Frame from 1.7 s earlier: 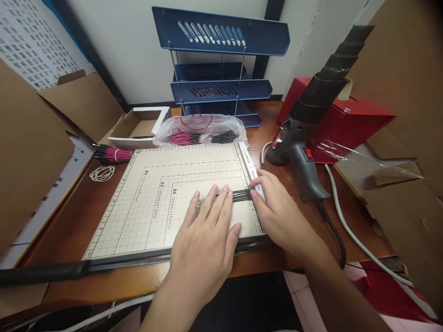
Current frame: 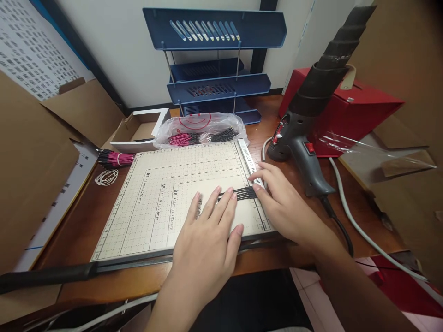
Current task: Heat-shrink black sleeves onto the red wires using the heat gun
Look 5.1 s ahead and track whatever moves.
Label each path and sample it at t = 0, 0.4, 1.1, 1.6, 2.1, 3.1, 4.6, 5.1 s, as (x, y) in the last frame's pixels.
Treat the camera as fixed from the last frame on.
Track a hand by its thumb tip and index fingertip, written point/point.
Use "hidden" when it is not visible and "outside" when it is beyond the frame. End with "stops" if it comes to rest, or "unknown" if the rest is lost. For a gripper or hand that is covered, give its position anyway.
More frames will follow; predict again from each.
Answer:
bunch of black-sleeved wires: (237, 194) (240, 194) (240, 194) (238, 195) (238, 194) (238, 196) (225, 198) (230, 197)
left hand: (241, 225)/(238, 195) (253, 224)/(242, 191) unknown
right hand: (258, 185)/(250, 183) (257, 189)/(251, 189) (253, 184)/(248, 174) (255, 182)/(250, 170) (254, 182)/(249, 170) (268, 191)/(258, 176) (229, 217)/(233, 187) (229, 216)/(232, 188)

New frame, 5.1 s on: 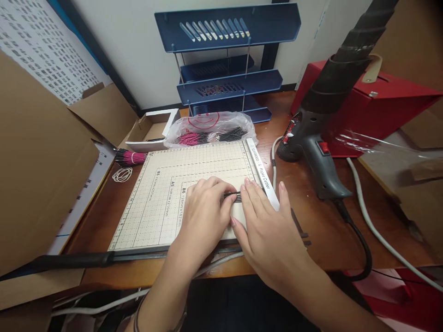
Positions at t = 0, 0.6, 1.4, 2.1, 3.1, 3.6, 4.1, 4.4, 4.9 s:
left hand: (231, 194)/(236, 197) (233, 201)/(238, 197) (229, 223)/(225, 202) (246, 223)/(233, 198) (234, 200)/(237, 198) (229, 203)/(231, 196) (223, 201)/(227, 198) (229, 218)/(227, 199) (230, 216)/(231, 197)

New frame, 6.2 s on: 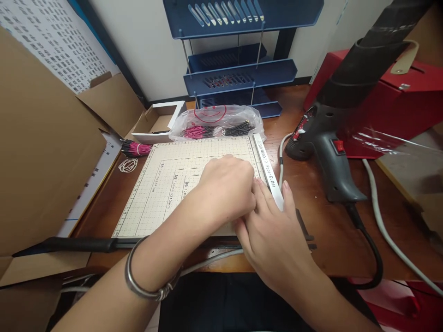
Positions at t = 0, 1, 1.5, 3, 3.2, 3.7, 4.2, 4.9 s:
left hand: (244, 189)/(245, 193) (226, 210)/(226, 187) (233, 221)/(228, 192) (246, 228)/(226, 192) (242, 227)/(227, 193) (248, 225)/(222, 189) (250, 225)/(226, 189) (260, 230)/(236, 188)
right hand: (239, 212)/(235, 191) (237, 213)/(237, 187) (238, 214)/(238, 187) (238, 213)/(239, 187) (237, 214)/(238, 188) (238, 212)/(239, 187) (237, 214)/(239, 187) (239, 214)/(241, 184)

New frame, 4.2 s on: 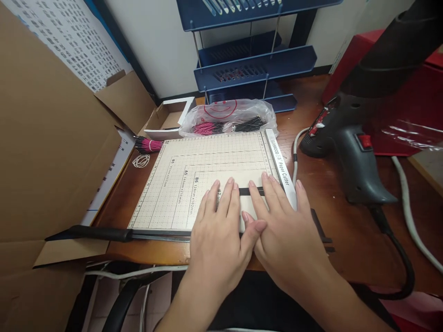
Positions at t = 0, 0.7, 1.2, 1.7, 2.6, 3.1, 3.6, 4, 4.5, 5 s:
bunch of black-sleeved wires: (247, 191) (250, 190) (256, 190) (263, 190) (267, 191) stops
left hand: (261, 222)/(236, 186) (272, 228)/(246, 185) (284, 237)/(256, 183) (292, 251)/(255, 185) (305, 255)/(261, 186) (303, 254)/(261, 185) (301, 251)/(261, 185) (300, 248)/(262, 185) unknown
right hand: (248, 211)/(250, 184) (250, 211)/(252, 180) (253, 215)/(245, 183) (287, 180)/(281, 181) (278, 183)/(276, 187) (277, 183)/(272, 184) (280, 182)/(275, 185) (281, 181)/(278, 185) (281, 179)/(280, 182) (281, 178)/(278, 160)

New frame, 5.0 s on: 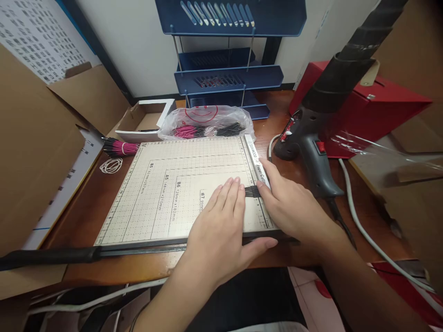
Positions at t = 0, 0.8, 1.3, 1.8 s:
right hand: (260, 180)/(257, 163) (271, 180)/(266, 162) (311, 167)/(319, 141) (317, 139)/(314, 135)

